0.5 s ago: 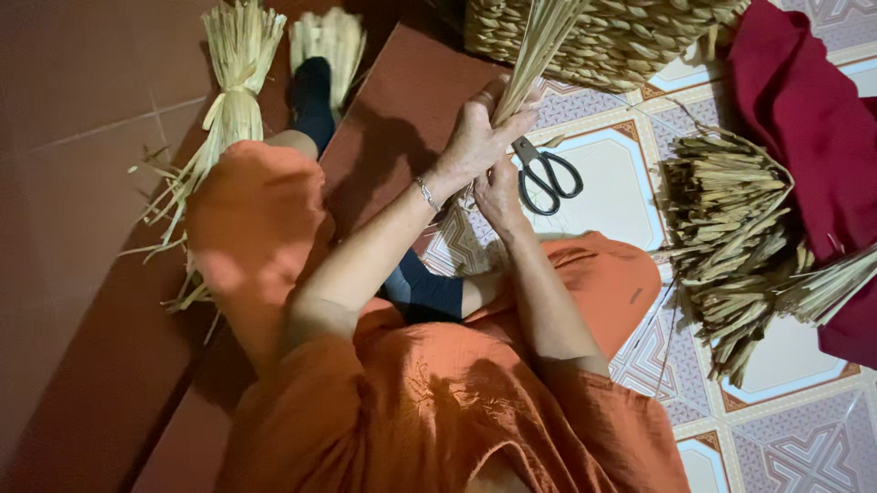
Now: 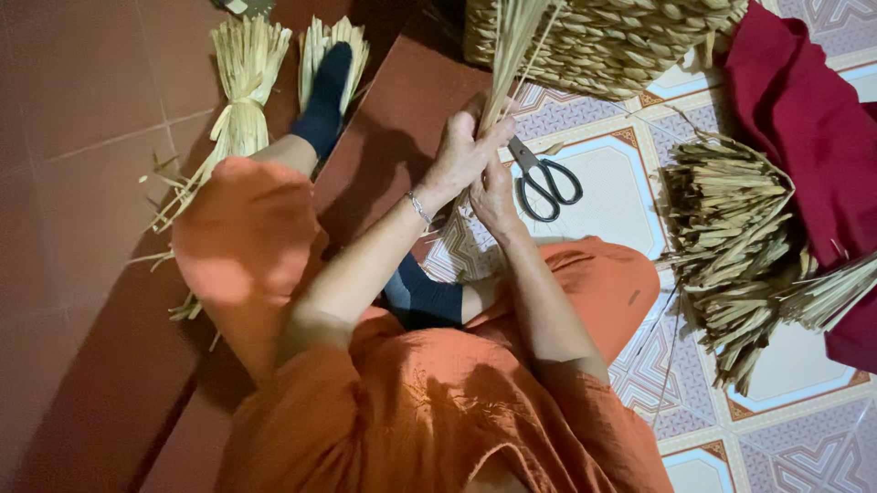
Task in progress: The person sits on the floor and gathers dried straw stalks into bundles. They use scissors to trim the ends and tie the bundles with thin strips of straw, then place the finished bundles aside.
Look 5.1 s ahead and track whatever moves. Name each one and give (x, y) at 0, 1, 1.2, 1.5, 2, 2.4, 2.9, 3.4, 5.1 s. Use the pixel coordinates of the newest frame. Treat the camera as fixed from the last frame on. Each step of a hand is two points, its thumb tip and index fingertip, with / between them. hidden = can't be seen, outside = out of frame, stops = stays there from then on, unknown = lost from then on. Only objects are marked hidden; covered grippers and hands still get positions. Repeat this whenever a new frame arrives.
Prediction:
bunch of long pale straw stalks: (502, 85) (479, 92) (473, 93) (433, 70) (418, 60) (423, 68) (381, 114) (373, 130) (371, 145)
left hand: (509, 127)/(513, 112) (500, 125)/(504, 107) (501, 130)/(500, 103) (462, 66)/(464, 48) (447, 48)/(440, 22) (470, 61)/(478, 58) (416, 98)/(447, 76) (375, 131)/(402, 81) (345, 115)/(386, 101)
right hand: (470, 163)/(476, 142) (466, 159)/(469, 145) (467, 159)/(470, 151) (466, 172)/(469, 168) (454, 163)/(453, 146) (447, 184)/(459, 143) (412, 86)/(429, 21) (396, 118)/(396, 82) (393, 124)/(416, 66)

